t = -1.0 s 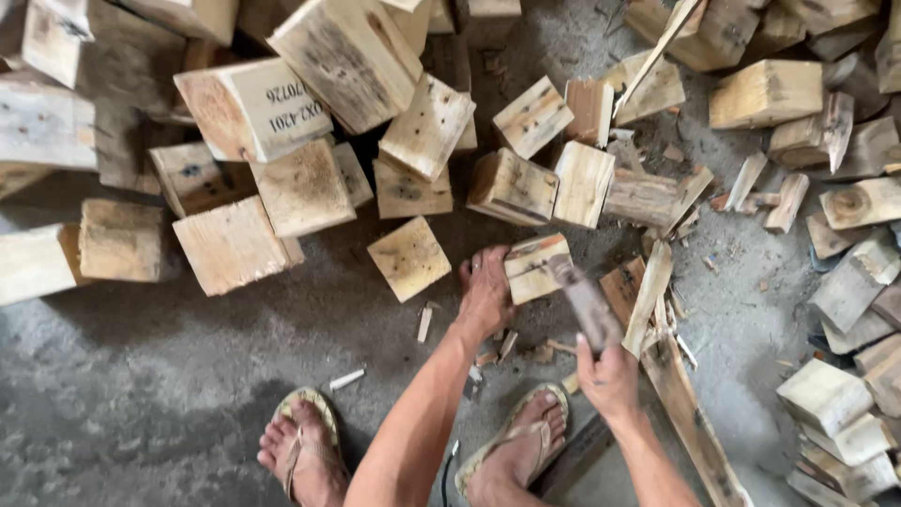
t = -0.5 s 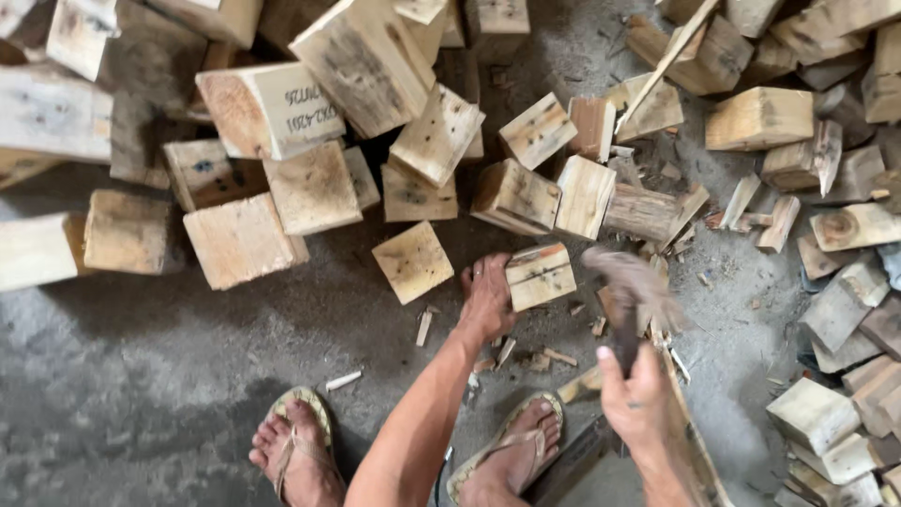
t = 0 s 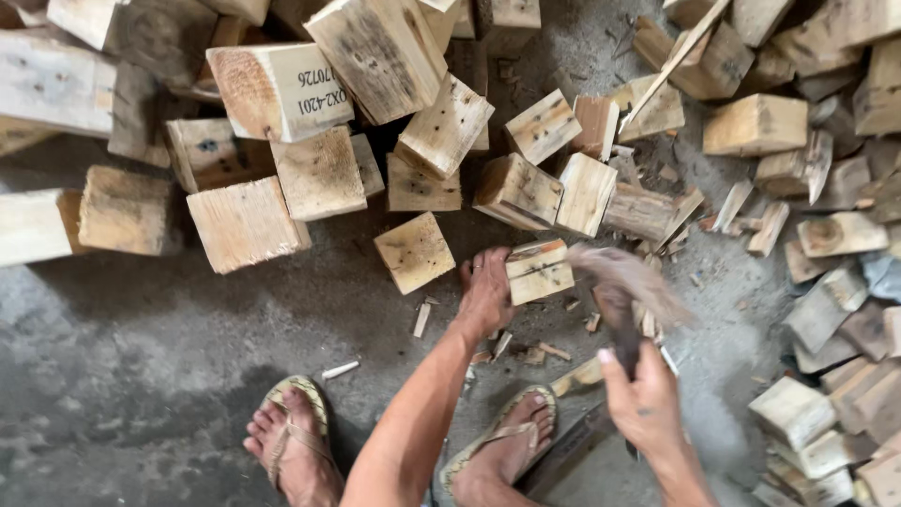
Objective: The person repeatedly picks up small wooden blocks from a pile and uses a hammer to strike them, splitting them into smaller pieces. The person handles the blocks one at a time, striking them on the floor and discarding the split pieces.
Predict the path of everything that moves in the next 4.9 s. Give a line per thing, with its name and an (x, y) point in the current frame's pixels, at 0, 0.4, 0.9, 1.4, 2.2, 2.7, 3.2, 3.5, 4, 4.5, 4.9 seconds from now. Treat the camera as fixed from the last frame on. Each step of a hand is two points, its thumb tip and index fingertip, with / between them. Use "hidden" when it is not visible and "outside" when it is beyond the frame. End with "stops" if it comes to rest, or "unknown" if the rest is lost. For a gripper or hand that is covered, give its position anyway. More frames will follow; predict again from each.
claw hammer: (621, 321) (603, 321) (659, 336) (699, 359) (583, 337) (580, 336) (577, 340) (642, 397) (528, 401) (523, 391) (523, 395)
small wooden block with dark crack and orange stripe: (539, 272) (540, 271) (545, 270) (552, 276) (539, 272) (539, 271) (544, 270) (548, 272) (506, 296) (539, 307) (539, 307)
wooden block with stained end and split side: (518, 193) (518, 193) (518, 193) (518, 193) (518, 193) (518, 193) (518, 193) (518, 193) (518, 193) (521, 207) (519, 254)
pale yellowish wooden block: (586, 194) (586, 194) (586, 194) (586, 194) (586, 194) (586, 194) (586, 194) (586, 194) (586, 194) (586, 194) (599, 212)
left hand: (518, 309)/(510, 243) (517, 301)/(511, 240) (526, 297)/(514, 236) (524, 305)/(515, 240) (515, 314)/(505, 247) (514, 308)/(504, 242) (514, 313)/(504, 247) (516, 308)/(505, 244) (463, 332)/(445, 275) (478, 224)/(514, 169) (476, 255)/(535, 219)
right hand: (609, 355)/(620, 356) (582, 349)/(590, 351) (618, 360)/(621, 360) (640, 371)/(647, 372) (585, 365)/(596, 353) (570, 366)/(579, 359) (551, 357)/(561, 353) (583, 357)/(591, 362) (505, 406)/(511, 393) (500, 408)/(504, 399) (505, 411)/(505, 400)

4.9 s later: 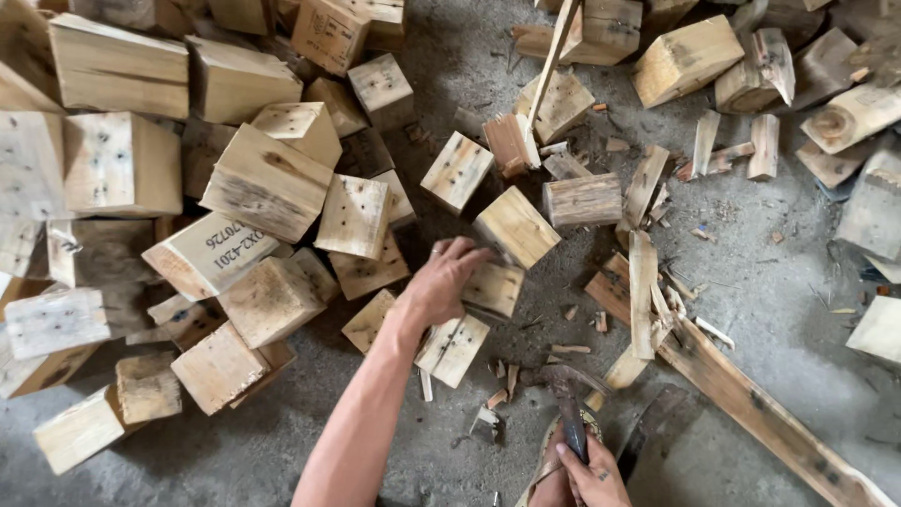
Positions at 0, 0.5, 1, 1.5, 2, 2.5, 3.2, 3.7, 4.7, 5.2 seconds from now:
claw hammer: (570, 417) (613, 393) (662, 383) (646, 372) (620, 362) (618, 366) (615, 363) (648, 317) (596, 243) (584, 269)
wooden block with stained end and split side: (490, 286) (528, 301) (556, 309) (511, 281) (487, 249) (514, 279) (475, 246) (512, 228) (507, 222) (504, 223)
left hand: (451, 303)/(490, 249) (514, 338)/(509, 269) (512, 287)/(542, 314) (506, 305)/(513, 281) (509, 275)/(461, 257) (513, 301)/(470, 268) (495, 285)/(444, 235) (522, 268)/(473, 217) (523, 272)/(479, 218) (520, 265)/(472, 218)
right hand: (556, 441)/(555, 428) (597, 417)/(593, 426) (632, 404)/(632, 400) (616, 393)/(618, 391) (594, 392)/(597, 393) (594, 394)/(595, 392) (591, 396)/(593, 394) (626, 351)/(620, 346) (579, 283)/(591, 283) (573, 306)/(580, 291)

